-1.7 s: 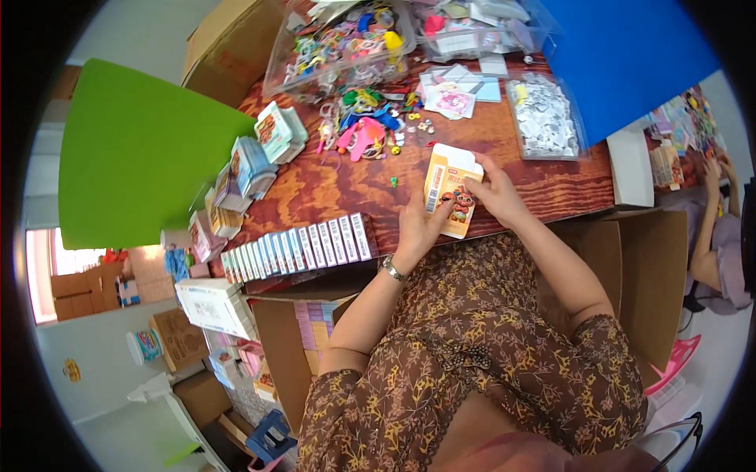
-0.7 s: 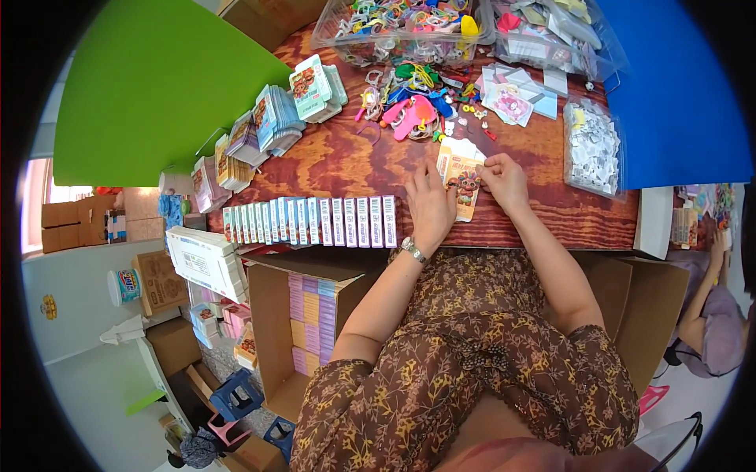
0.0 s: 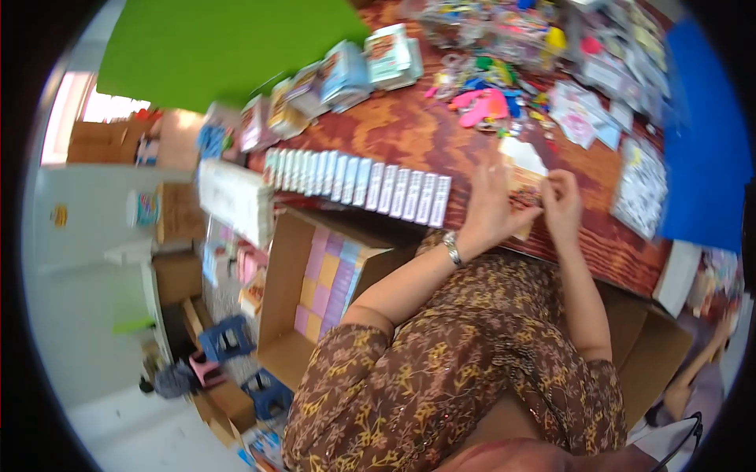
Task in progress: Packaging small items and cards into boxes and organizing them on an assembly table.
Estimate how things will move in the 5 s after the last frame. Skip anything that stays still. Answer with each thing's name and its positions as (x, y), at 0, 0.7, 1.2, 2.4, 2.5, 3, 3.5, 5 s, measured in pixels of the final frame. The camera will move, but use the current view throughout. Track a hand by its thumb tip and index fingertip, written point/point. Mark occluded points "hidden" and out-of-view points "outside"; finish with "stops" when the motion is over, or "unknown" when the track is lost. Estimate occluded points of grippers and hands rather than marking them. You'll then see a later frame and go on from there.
stack of flat yellow cartons: (522, 186) (511, 174) stops
row of purple boxes: (408, 195) (416, 194) (431, 196) (336, 133) (337, 132) (345, 130) stops
yellow printed carton: hidden hidden hidden hidden hidden (522, 199) (527, 186) (541, 216)
left hand: (528, 207)/(498, 150) (401, 219)/(380, 200) (413, 219)/(395, 193) (312, 133)/(307, 134) (313, 132)/(306, 126) (501, 215)/(491, 176) (532, 212)/(501, 158) (537, 236)/(541, 197)
right hand: (544, 182)/(548, 177) (457, 222)/(462, 190) (469, 221)/(474, 191) (404, 160)/(404, 127) (470, 159)/(476, 124) (532, 187)/(543, 170) (535, 201)/(549, 185) (559, 214)/(555, 205)

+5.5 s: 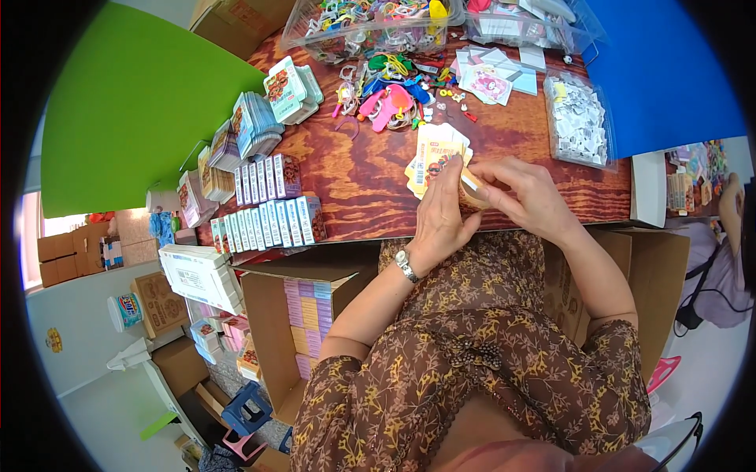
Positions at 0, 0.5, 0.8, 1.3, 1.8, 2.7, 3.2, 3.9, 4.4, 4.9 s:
yellow printed carton: (471, 189) (467, 185) (465, 184) (458, 183) (458, 186) (516, 159) stops
yellow printed carton: hidden hidden hidden hidden hidden (436, 157) (405, 170) (420, 164) (444, 181) (458, 190)
left hand: (475, 210)/(456, 159) (474, 208)/(453, 156) (477, 209)/(445, 153) (470, 205)/(427, 151) (469, 207)/(427, 156) (453, 175)/(402, 131) (433, 189)/(370, 145) (442, 181)/(389, 135) (460, 199)/(422, 159) (467, 211)/(450, 178)
right hand: (484, 189)/(476, 167) (479, 192)/(471, 167) (481, 188)/(471, 168) (484, 188)/(472, 172) (486, 197)/(478, 177) (475, 155)/(470, 133) (435, 179)/(435, 152) (447, 176)/(445, 148) (461, 193)/(468, 172) (477, 172)/(470, 168)

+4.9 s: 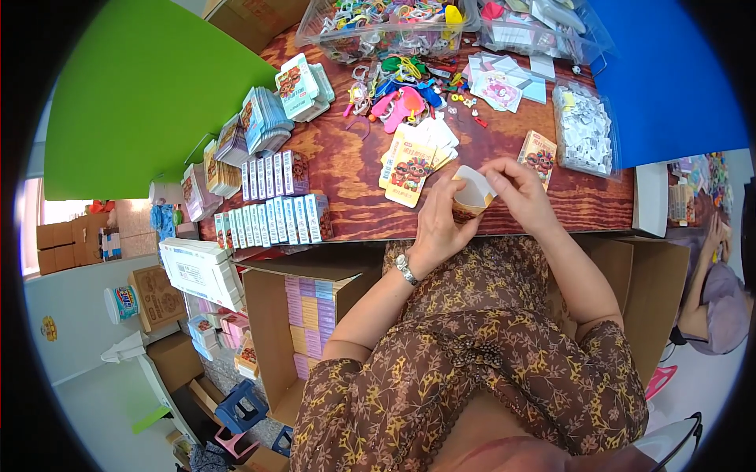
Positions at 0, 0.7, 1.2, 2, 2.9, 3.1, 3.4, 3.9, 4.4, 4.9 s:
yellow printed carton: (470, 194) (465, 196) (464, 198) (536, 155) (550, 172) stops
yellow printed carton: (408, 169) (408, 169) (408, 169) (412, 158) (413, 158) (434, 174) (451, 181) (455, 177) (461, 188) (464, 190)
left hand: (475, 215)/(461, 181) (475, 215)/(440, 163) (477, 214)/(433, 164) (437, 172)/(399, 136) (432, 173)/(376, 132) (457, 190)/(411, 148) (472, 205)/(413, 148) (462, 192)/(424, 151) (473, 206)/(439, 164) (476, 211)/(452, 174)
right hand: (489, 176)/(482, 173) (480, 193)/(470, 181) (485, 202)/(477, 185) (558, 138)/(558, 117) (468, 178)/(462, 153) (464, 189)/(463, 165) (473, 200)/(474, 173) (468, 196)/(467, 178) (478, 201)/(481, 184) (483, 203)/(477, 190)

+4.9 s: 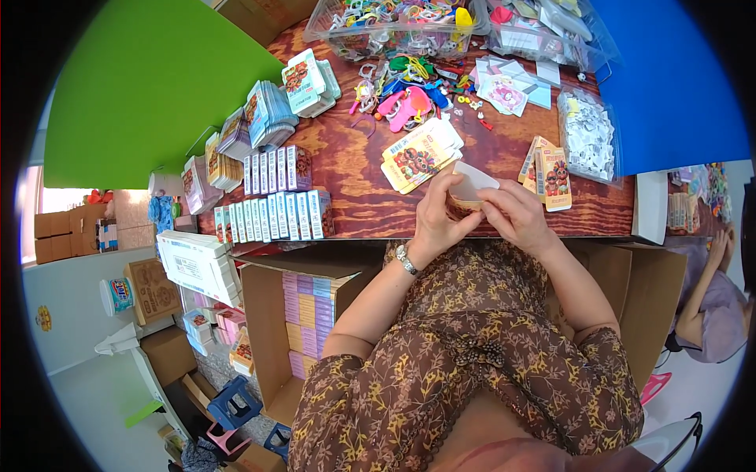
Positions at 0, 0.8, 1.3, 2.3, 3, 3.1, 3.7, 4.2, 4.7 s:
yellow printed carton: (469, 191) (461, 195) (465, 189) (462, 189) (479, 185) (488, 181) (511, 147) (506, 159) (506, 159)
yellow printed carton: (413, 162) (413, 162) (413, 162) (413, 162) (413, 162) (413, 162) (422, 150) (421, 152) (431, 168)
left hand: (479, 212)/(457, 175) (480, 210)/(451, 166) (480, 207)/(452, 160) (474, 206)/(452, 166) (477, 203)/(459, 156) (475, 191)/(449, 143) (433, 177)/(403, 124) (432, 179)/(403, 128) (450, 185)/(411, 144)
right hand: (487, 204)/(481, 192) (478, 196)/(474, 183) (482, 195)/(474, 175) (482, 197)/(472, 182) (480, 186)/(477, 165) (496, 170)/(493, 149) (484, 166)/(479, 136) (477, 174)/(470, 147) (466, 185)/(462, 160)

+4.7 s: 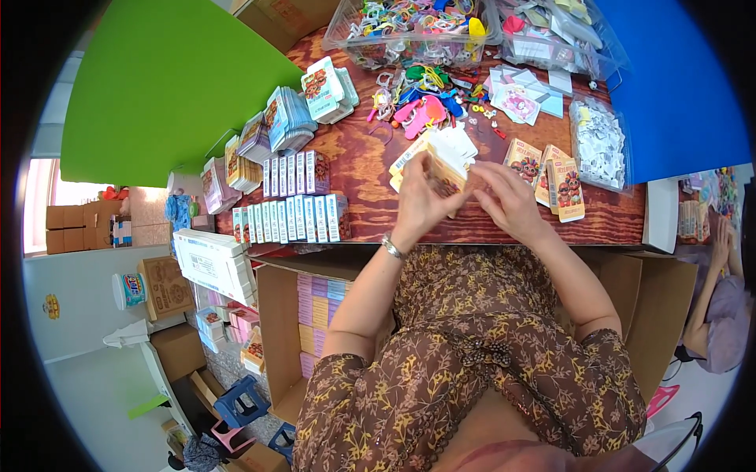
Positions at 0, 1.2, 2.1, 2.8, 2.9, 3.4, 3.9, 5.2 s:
yellow printed carton: (444, 175) (472, 208) (473, 201) (482, 201) (482, 202) (485, 203) (484, 206) (534, 163)
left hand: (463, 191)/(425, 151) (490, 225)/(466, 187) (488, 217)/(454, 174) (493, 220)/(460, 174) (492, 221)/(461, 174) (495, 223)/(465, 176) (492, 224)/(460, 177) (524, 173)/(511, 139)
right hand: (479, 192)/(475, 167) (488, 203)/(485, 194) (493, 210)/(487, 191) (501, 210)/(500, 198) (503, 210)/(501, 199) (504, 209)/(499, 196) (503, 225)/(496, 199) (565, 185)/(569, 161)

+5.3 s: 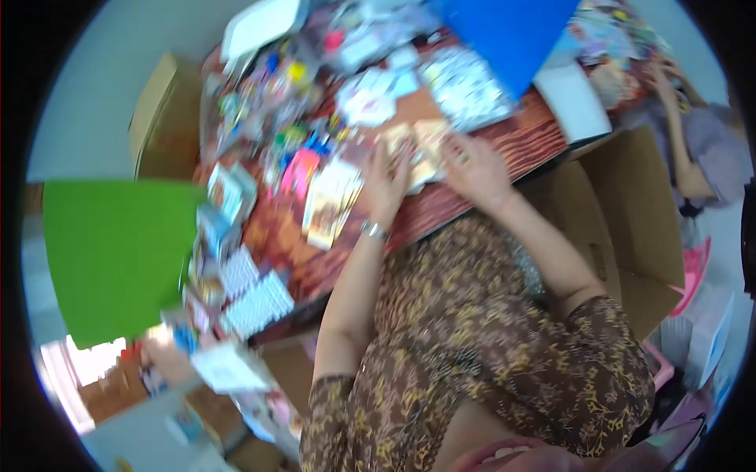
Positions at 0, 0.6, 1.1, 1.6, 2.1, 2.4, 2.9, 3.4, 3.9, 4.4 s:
yellow printed carton: (435, 146) (415, 146) (421, 143) stops
yellow printed carton: (403, 153) (387, 176) (392, 159) (386, 159) stops
yellow printed carton: (324, 209) (324, 209) (324, 209) (317, 216) (353, 222) (369, 224) (371, 228) (366, 224) stops
left hand: (400, 162)/(374, 142) (387, 185)/(362, 162) (363, 195)/(322, 178) (343, 223)/(291, 206) (381, 224)/(336, 211) (394, 229)/(356, 214) (403, 230)/(362, 214) (402, 227)/(352, 205) (405, 226)/(347, 207) (396, 221)/(338, 206)
right hand: (442, 166)/(443, 145) (409, 184)/(410, 159) (437, 163)/(425, 136) (407, 185)/(388, 169) (383, 221)/(372, 205) (391, 223)/(380, 211) (381, 216)/(376, 211) (385, 219)/(370, 214) (391, 212)/(376, 202) (390, 221)/(374, 207)

